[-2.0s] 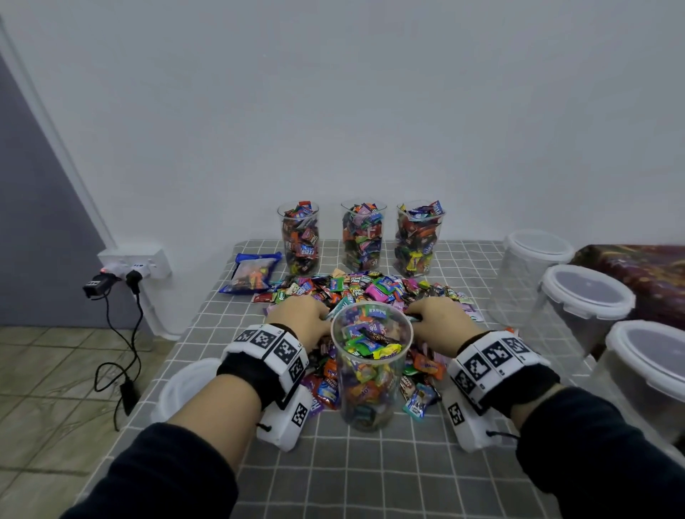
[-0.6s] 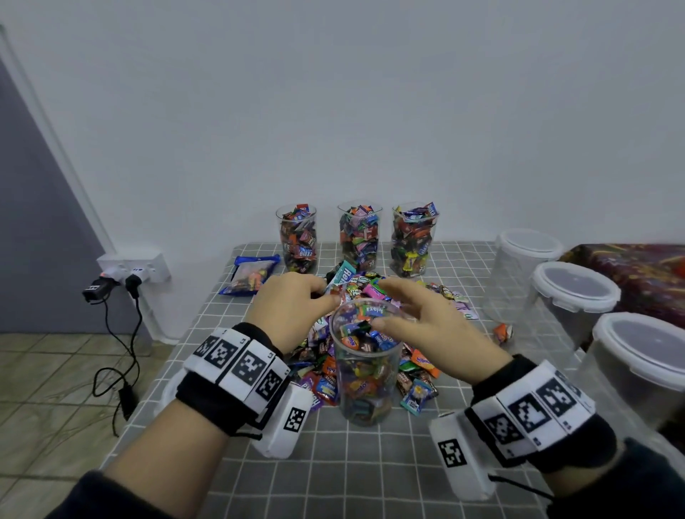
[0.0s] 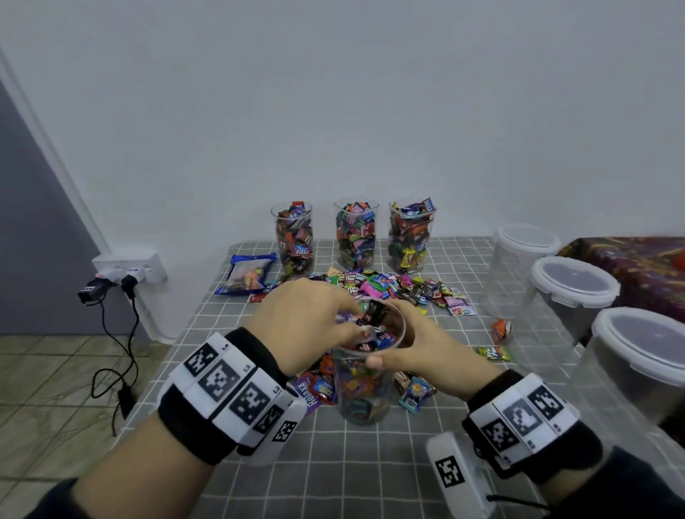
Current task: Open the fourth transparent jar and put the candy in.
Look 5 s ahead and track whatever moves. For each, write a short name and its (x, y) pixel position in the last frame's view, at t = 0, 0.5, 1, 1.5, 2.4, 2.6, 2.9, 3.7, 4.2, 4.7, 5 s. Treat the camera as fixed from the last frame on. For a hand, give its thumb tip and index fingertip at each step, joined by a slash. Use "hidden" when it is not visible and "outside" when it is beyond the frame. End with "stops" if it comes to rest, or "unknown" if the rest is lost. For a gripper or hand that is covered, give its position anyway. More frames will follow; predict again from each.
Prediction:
handful of wrapped candies: (366, 315) (376, 331) (362, 326) (362, 326) (362, 326) (362, 326) (362, 326) (362, 326) (362, 326) hidden hidden
handful of green and pink wrapped candies: hidden hidden hidden hidden hidden hidden (405, 350) (408, 274) (369, 297) (360, 319) (358, 332)
left hand: (370, 317)/(366, 306) (370, 316)/(389, 315) (319, 274)/(341, 254) (329, 395)/(310, 327) (306, 353)/(303, 355) (302, 350)/(301, 352) (304, 343)/(302, 345) (313, 329)/(307, 335) stops
right hand: (365, 362)/(366, 304) (366, 362)/(367, 307) (378, 385)/(367, 316) (415, 406)/(396, 323) (404, 369)/(387, 340) (403, 363)/(390, 344) (408, 350)/(400, 349) (407, 273)/(399, 269) (365, 300)/(352, 289) (361, 313)/(351, 290) (367, 325)/(378, 267)

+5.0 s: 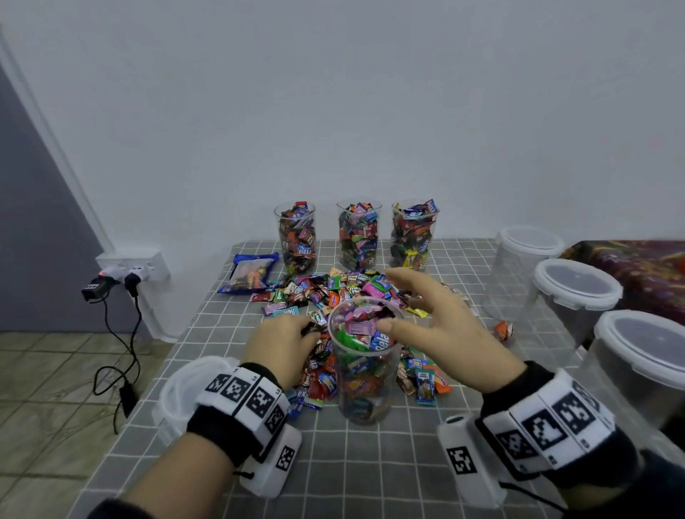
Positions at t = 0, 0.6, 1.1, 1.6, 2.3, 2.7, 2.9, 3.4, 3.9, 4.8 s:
handful of dark and pink wrapped candies: (310, 327) (345, 283) (367, 310) (379, 323) (366, 321) stops
handful of blue and green wrapped candies: hidden hidden hidden hidden hidden hidden hidden (411, 346) (413, 348) (417, 282)
left hand: (316, 324)/(311, 334) (358, 284)/(363, 271) (375, 293)/(378, 279) (382, 314)/(397, 307) (315, 325)/(318, 302) (323, 385)/(323, 326) (326, 396)/(331, 344) (314, 362)/(315, 359) (307, 340)/(305, 348) (310, 305)/(310, 312)
right hand: (370, 325)/(381, 267) (361, 373)/(368, 306) (363, 372)/(369, 305) (363, 372)/(370, 304) (410, 383)/(403, 305) (419, 397)/(402, 326) (419, 398)/(388, 344) (418, 377)/(393, 360) (422, 356)/(401, 334) (397, 283)/(397, 284)

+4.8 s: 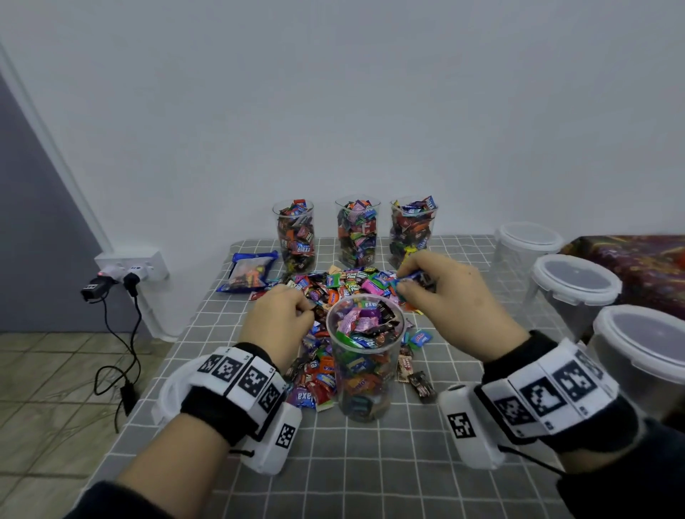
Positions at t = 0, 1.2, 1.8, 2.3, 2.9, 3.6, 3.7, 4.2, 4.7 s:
clear jar filled with candy: (365, 361) (365, 361) (365, 361) (365, 361) (365, 361) (365, 361) (365, 361) (366, 358) (370, 335)
handful of blue and green wrapped candies: (415, 279) (366, 327) hidden hidden hidden hidden hidden hidden hidden
handful of yellow, white and brown candies: (307, 310) (342, 293) (364, 317) (371, 320) (377, 319) (371, 320) (371, 320) (368, 320) (374, 293)
left hand: (309, 303)/(309, 310) (353, 292)/(355, 296) (364, 285)/(367, 287) (366, 296)/(371, 288) (374, 290)/(375, 286) (376, 300)/(355, 261) (385, 324)/(345, 264) (391, 366)/(346, 282) (390, 328)/(363, 276)
right hand: (395, 280)/(395, 281) (364, 363)/(376, 302) (365, 362)/(375, 304) (362, 359)/(378, 307) (363, 359)/(377, 305) (360, 362)/(374, 305) (364, 370)/(372, 309) (395, 383)/(415, 334) (400, 384)/(423, 338)

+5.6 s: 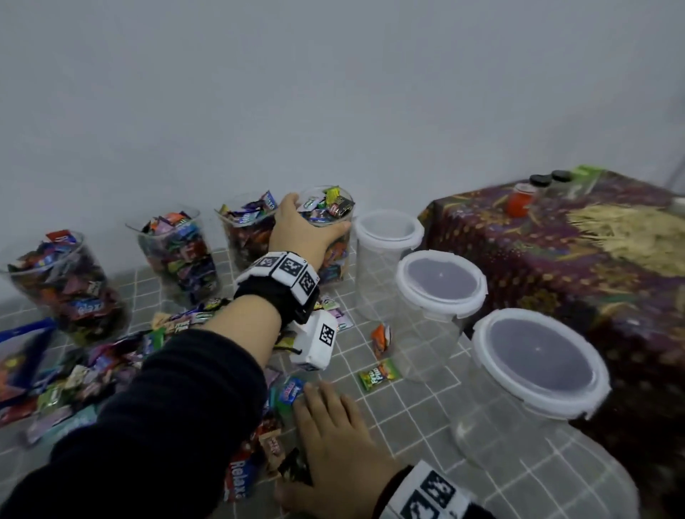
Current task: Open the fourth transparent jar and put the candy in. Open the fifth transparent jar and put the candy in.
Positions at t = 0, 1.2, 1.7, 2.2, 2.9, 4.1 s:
clear plastic jar: (383, 270) (383, 270) (345, 253) (256, 382) outside outside
white-rimmed clip-on lid: (389, 228) (390, 228) (340, 211) (214, 327) outside (156, 512)
left hand: (348, 220)/(296, 191) (409, 247)/(364, 198) (362, 228)/(311, 174) (256, 371)/(210, 234) outside/(111, 441) outside/(181, 446)
right hand: (269, 493)/(287, 390) (273, 486)/(295, 390) (276, 482)/(296, 389) (273, 484)/(295, 390) (274, 480)/(296, 390) (190, 387)/(220, 427)

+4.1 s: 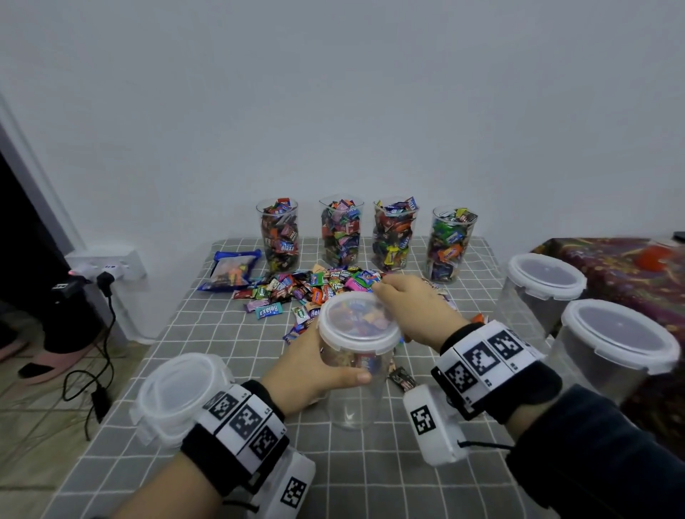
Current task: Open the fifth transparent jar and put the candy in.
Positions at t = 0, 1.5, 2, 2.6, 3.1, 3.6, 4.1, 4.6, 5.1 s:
clear plastic jar: (358, 367) (355, 366) (355, 365) (354, 364) (353, 364) (358, 361) (347, 355) (346, 353) (349, 362)
white-rimmed clip-on lid: (360, 320) (355, 322) (356, 321) (362, 317) (363, 316) (364, 312) (279, 286) (206, 379) (217, 359)
left hand: (375, 378)/(358, 312) (336, 297)/(323, 321) (351, 294)/(339, 280) (405, 347)/(372, 286) (408, 348)/(367, 292) (397, 342)/(371, 268) (311, 318)/(288, 263) (221, 426)/(216, 336) (230, 398)/(226, 318)
right hand: (372, 280)/(384, 305) (360, 279)/(375, 299) (392, 314)/(388, 322) (390, 299)/(392, 328) (383, 303)/(408, 313) (357, 377)/(356, 316) (342, 377)/(353, 311) (341, 375)/(351, 313) (348, 389)/(353, 320)

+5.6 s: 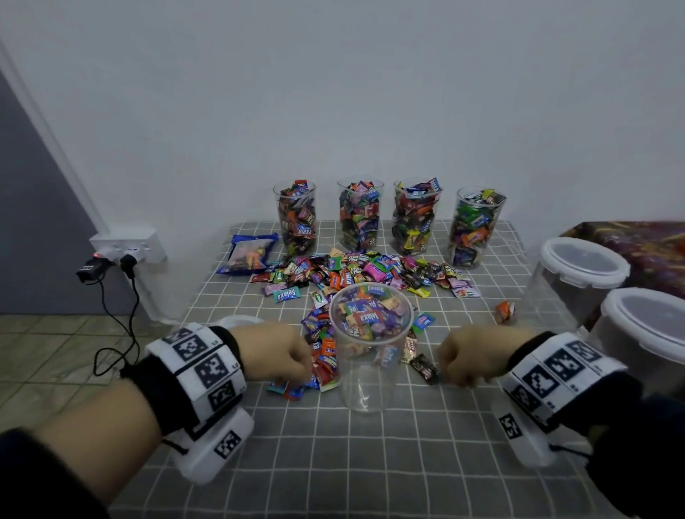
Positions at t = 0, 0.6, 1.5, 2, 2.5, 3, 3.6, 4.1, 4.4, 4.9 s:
handful of purple and red wrapped candies: hidden hidden hidden (385, 324) (389, 320) (412, 270) (373, 302) (368, 388) stops
handful of tan and green wrapped candies: hidden hidden hidden (357, 325) (357, 322) (361, 323) (360, 328) (360, 319) (340, 292) (377, 259)
left hand: (307, 376)/(307, 380) (337, 346)/(338, 341) (348, 343)/(344, 313) (339, 325)/(340, 327) (340, 309)/(337, 316) (345, 296)/(341, 300) (351, 301)/(344, 306) (348, 300)/(344, 309) (334, 287)/(334, 293) (357, 259)/(362, 260)
right hand: (448, 376)/(446, 383) (382, 333)/(382, 333) (371, 359)/(365, 298) (372, 334)/(363, 319) (385, 320)/(382, 320) (411, 273)/(409, 274) (374, 309)/(374, 309) (369, 305)/(364, 293) (371, 349)/(373, 270) (367, 356)/(375, 282)

